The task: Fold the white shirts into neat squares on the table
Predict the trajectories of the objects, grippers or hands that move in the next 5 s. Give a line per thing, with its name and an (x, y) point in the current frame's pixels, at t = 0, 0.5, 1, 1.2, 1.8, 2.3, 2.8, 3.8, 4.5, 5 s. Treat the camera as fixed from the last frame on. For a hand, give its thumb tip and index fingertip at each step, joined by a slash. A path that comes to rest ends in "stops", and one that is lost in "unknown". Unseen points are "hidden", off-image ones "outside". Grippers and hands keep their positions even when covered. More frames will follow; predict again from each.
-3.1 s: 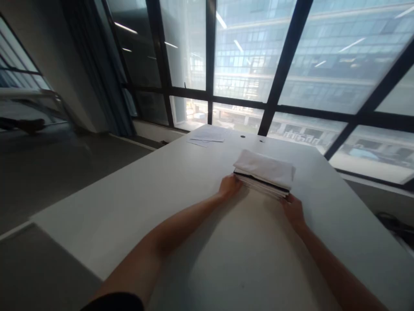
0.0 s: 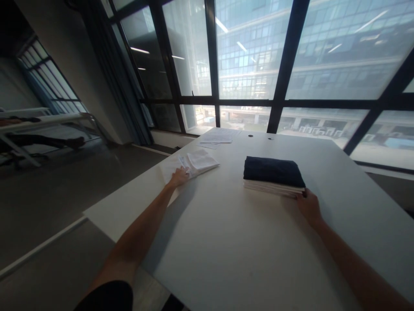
white trousers: (192, 163) (181, 168) (173, 174) (173, 174) (164, 190) stops
dark navy trousers: (273, 171) (273, 171) (273, 171) (273, 171) (279, 170) (213, 139) (197, 165) (182, 170) (175, 167) (186, 167)
left hand: (190, 173)/(189, 170) (170, 162)/(169, 151) (209, 162)/(204, 157) (219, 155)/(216, 145) (266, 171)/(268, 169) (193, 141)/(195, 143) (196, 172)/(190, 163) (158, 160)/(153, 152) (221, 142)/(219, 135) (213, 171)/(212, 160)

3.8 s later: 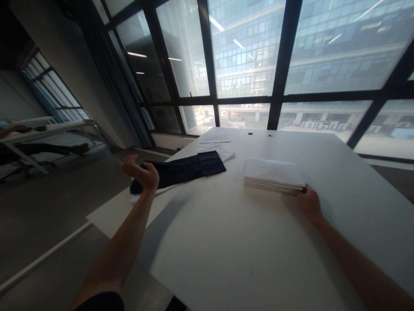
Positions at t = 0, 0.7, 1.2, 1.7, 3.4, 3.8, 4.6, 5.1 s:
dark navy trousers: (181, 171) (173, 169) (184, 169) (176, 171) (184, 184) stops
white shirt: (272, 172) (272, 172) (272, 172) (272, 172) (200, 157) (188, 163) (152, 181) (152, 181)
white shirt: hidden hidden hidden hidden (267, 176) (267, 176) (268, 174) (195, 144)
left hand: (158, 163)/(153, 155) (220, 142)/(218, 135) (214, 171)/(213, 160) (209, 163)/(201, 159) (191, 166)/(190, 168) (161, 159)/(153, 151) (265, 165)/(260, 169) (167, 151)/(166, 150)

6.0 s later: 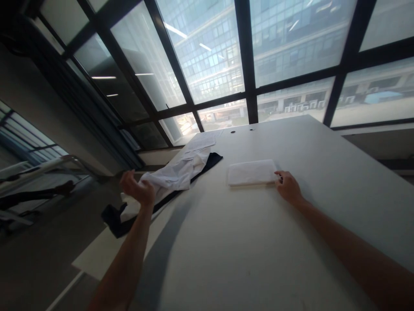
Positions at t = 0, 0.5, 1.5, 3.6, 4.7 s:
white shirt: (173, 175) (163, 180) stops
white shirt: (252, 173) (256, 171) (240, 180) hidden (245, 205)
left hand: (147, 180)/(138, 171) (253, 181)/(255, 176) (227, 167)/(223, 160) unknown
right hand: (279, 180)/(274, 172) (281, 177)/(280, 168) (272, 179)/(267, 174) (264, 186)/(258, 182) (272, 187)/(268, 179)

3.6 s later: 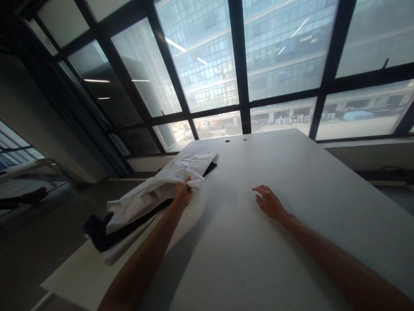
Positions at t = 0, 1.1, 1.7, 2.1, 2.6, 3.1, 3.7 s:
white shirt: hidden (240, 213) (250, 222) (250, 222) (251, 218) (265, 217) (265, 215)
right hand: (258, 195)/(252, 191) (265, 195)/(261, 188) (276, 206)/(275, 195) (255, 188)/(257, 179) (260, 182)/(259, 178) (307, 165)/(311, 161) (281, 198)/(288, 187)

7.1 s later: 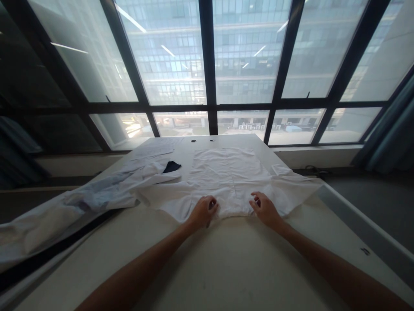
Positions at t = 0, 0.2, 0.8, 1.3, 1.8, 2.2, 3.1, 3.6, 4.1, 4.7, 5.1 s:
white shirt: (230, 184) (230, 184) (233, 188) (235, 194) stops
left hand: (217, 204)/(216, 206) (220, 202)/(217, 202) (226, 201)/(228, 202) (228, 221)/(233, 208) (229, 212)/(232, 198) (228, 211)/(231, 199) (230, 214)/(233, 199) (227, 210)/(230, 198) (199, 196)/(199, 186) (217, 204)/(219, 192) (215, 211)/(217, 198)
right hand: (252, 201)/(251, 196) (256, 199)/(255, 187) (252, 196)/(248, 195) (246, 223)/(238, 206) (241, 210)/(238, 197) (259, 196)/(258, 185) (236, 208)/(233, 194) (239, 205)/(238, 192) (264, 190)/(265, 182) (249, 198)/(247, 188) (248, 204)/(247, 192)

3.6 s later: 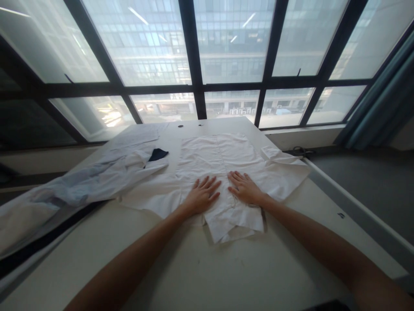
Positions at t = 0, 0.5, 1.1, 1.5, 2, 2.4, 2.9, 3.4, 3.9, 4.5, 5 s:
left hand: (218, 193)/(220, 182) (189, 182)/(188, 173) (208, 188)/(209, 177) (206, 195)/(207, 182) (223, 176)/(221, 166) (224, 177)/(224, 169) (223, 178)/(224, 168) (224, 177)/(224, 169) (198, 174)/(193, 167) unknown
right hand: (229, 187)/(228, 175) (254, 172)/(254, 164) (239, 180)/(237, 170) (239, 185)/(237, 174) (239, 182)/(236, 171) (239, 183)/(237, 174) (224, 173)/(222, 165) (247, 164)/(249, 157) stops

